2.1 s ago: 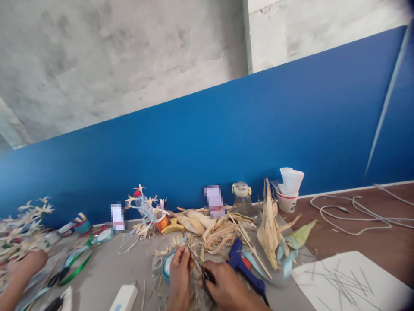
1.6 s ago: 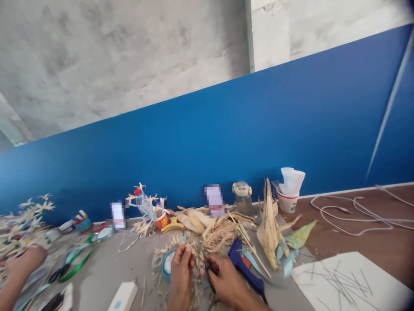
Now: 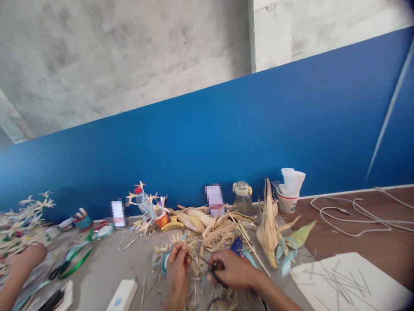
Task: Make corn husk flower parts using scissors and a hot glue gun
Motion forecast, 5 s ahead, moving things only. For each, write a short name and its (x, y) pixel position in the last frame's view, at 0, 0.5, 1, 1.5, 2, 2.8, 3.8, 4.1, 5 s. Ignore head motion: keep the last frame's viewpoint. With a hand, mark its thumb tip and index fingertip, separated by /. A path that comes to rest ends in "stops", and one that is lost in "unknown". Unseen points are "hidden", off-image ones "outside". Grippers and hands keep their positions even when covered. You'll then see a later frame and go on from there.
black-handled scissors: (212, 269) (210, 263) (204, 263) (205, 263) (205, 262) (204, 262) (204, 264) (204, 265) (217, 245)
small corn husk piece: (189, 249) (192, 247) (197, 250) (197, 250) (198, 248) (198, 248) (197, 249) (197, 250) (209, 257)
left hand: (188, 244)/(186, 247) (191, 246)/(188, 247) (196, 247)/(194, 250) (196, 247)/(193, 251) (201, 250)/(199, 253) (202, 252)/(200, 256) (200, 249)/(196, 258) (200, 249)/(196, 258) (213, 259)/(207, 268)
right hand: (212, 279)/(212, 278) (206, 269)/(206, 269) (207, 273)/(200, 264) (206, 273)/(200, 259) (209, 272)/(203, 264) (208, 271)/(202, 263) (207, 274)/(200, 266) (207, 274)/(199, 266) (213, 252)/(210, 238)

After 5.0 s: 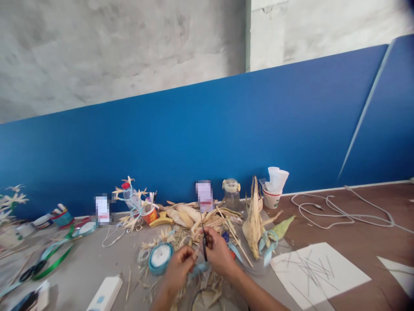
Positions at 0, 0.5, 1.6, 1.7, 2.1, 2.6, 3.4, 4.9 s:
black-handled scissors: (204, 239) (205, 241) (194, 263) (194, 263) (192, 264) (191, 264) (190, 263) (199, 257)
small corn husk piece: (196, 251) (193, 245) (182, 244) (182, 244) (181, 244) (181, 244) (178, 243) (182, 244)
left hand: (200, 253)/(194, 262) (192, 244)/(193, 251) (183, 241)/(182, 249) (183, 241)/(182, 249) (183, 243)/(181, 249) (184, 242)/(181, 250) (181, 242)/(179, 250) (183, 242)/(182, 248)
right hand: (201, 246)/(198, 233) (197, 244)/(200, 233) (192, 271)/(188, 263) (192, 272)/(188, 263) (192, 275)/(188, 266) (190, 274)/(187, 266) (189, 274)/(188, 272) (193, 257)/(194, 255)

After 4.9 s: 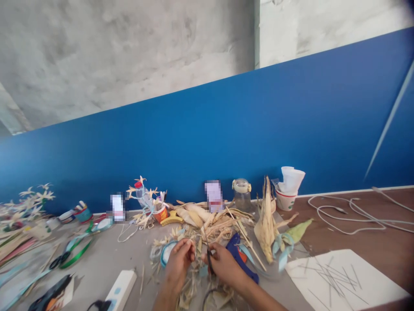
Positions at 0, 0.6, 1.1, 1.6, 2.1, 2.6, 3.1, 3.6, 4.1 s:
black-handled scissors: (209, 257) (207, 266) (207, 263) (200, 266) (205, 270) stops
small corn husk piece: (193, 243) (191, 241) (189, 240) (193, 242) (206, 245) (206, 247) stops
left hand: (193, 240)/(193, 246) (192, 240)/(189, 241) (189, 239)/(185, 240) (193, 241)/(189, 242) (208, 247)/(205, 251) (208, 248)/(207, 256) (208, 248)/(205, 256) (209, 250)/(206, 258) (206, 255)/(205, 259)
right hand: (204, 256)/(204, 254) (211, 276)/(208, 257) (212, 268)/(205, 258) (207, 267)/(200, 265) (210, 243)/(209, 247) (209, 247)/(209, 250) (209, 249)/(209, 254) (209, 251)/(213, 256) (210, 255)/(215, 260)

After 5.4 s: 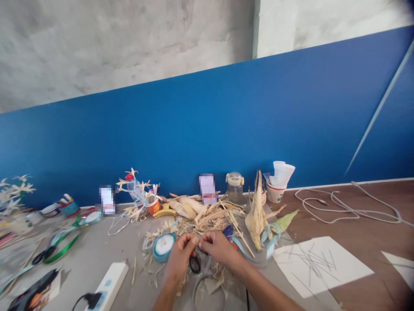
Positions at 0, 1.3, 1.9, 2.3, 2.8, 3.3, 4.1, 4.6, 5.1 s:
small corn husk piece: (197, 240) (199, 241) (199, 241) (197, 242) (196, 238) (199, 239) (198, 240) (186, 234) (193, 241)
left hand: (198, 237)/(196, 246) (200, 242)/(196, 249) (201, 247)/(199, 252) (201, 245)/(196, 253) (201, 242)/(196, 249) (203, 242)/(198, 251) (201, 241)/(198, 249) (188, 233)/(187, 240) (191, 247)/(193, 252)
right hand: (202, 245)/(204, 250) (205, 246)/(203, 249) (205, 246)/(202, 249) (205, 245)/(201, 247) (211, 231)/(207, 232) (203, 240)/(203, 243) (200, 239)/(201, 244) (200, 259)/(198, 262) (200, 261)/(201, 263)

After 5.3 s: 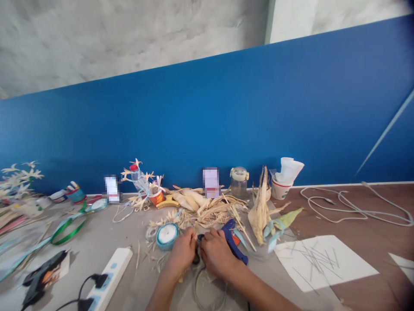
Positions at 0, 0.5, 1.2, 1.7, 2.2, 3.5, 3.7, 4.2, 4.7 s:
small corn husk piece: (195, 232) (193, 230) (192, 233) (192, 233) (189, 227) (197, 225) (197, 225) (200, 228) (204, 230)
left hand: (193, 237)/(195, 242) (190, 238)/(193, 241) (189, 239)/(192, 244) (189, 238)/(193, 242) (189, 229)/(190, 235) (197, 226)/(195, 234) (197, 226)/(196, 233) (199, 229)/(200, 234) (204, 232)/(204, 236)
right hand: (202, 248)/(202, 252) (202, 247)/(201, 248) (201, 249)/(202, 251) (200, 244)/(201, 244) (205, 240)/(204, 244) (203, 226)/(204, 236) (203, 225)/(206, 238) (203, 218)/(207, 241) unknown

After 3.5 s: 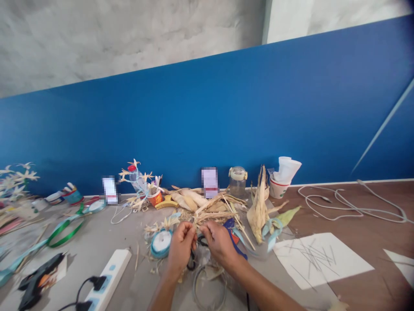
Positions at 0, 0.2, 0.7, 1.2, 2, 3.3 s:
left hand: (196, 226)/(194, 234) (196, 226)/(195, 234) (198, 229)/(199, 234) (203, 232)/(203, 236) unknown
right hand: (202, 226)/(203, 236) (202, 225)/(205, 237) (202, 218)/(206, 241) unknown

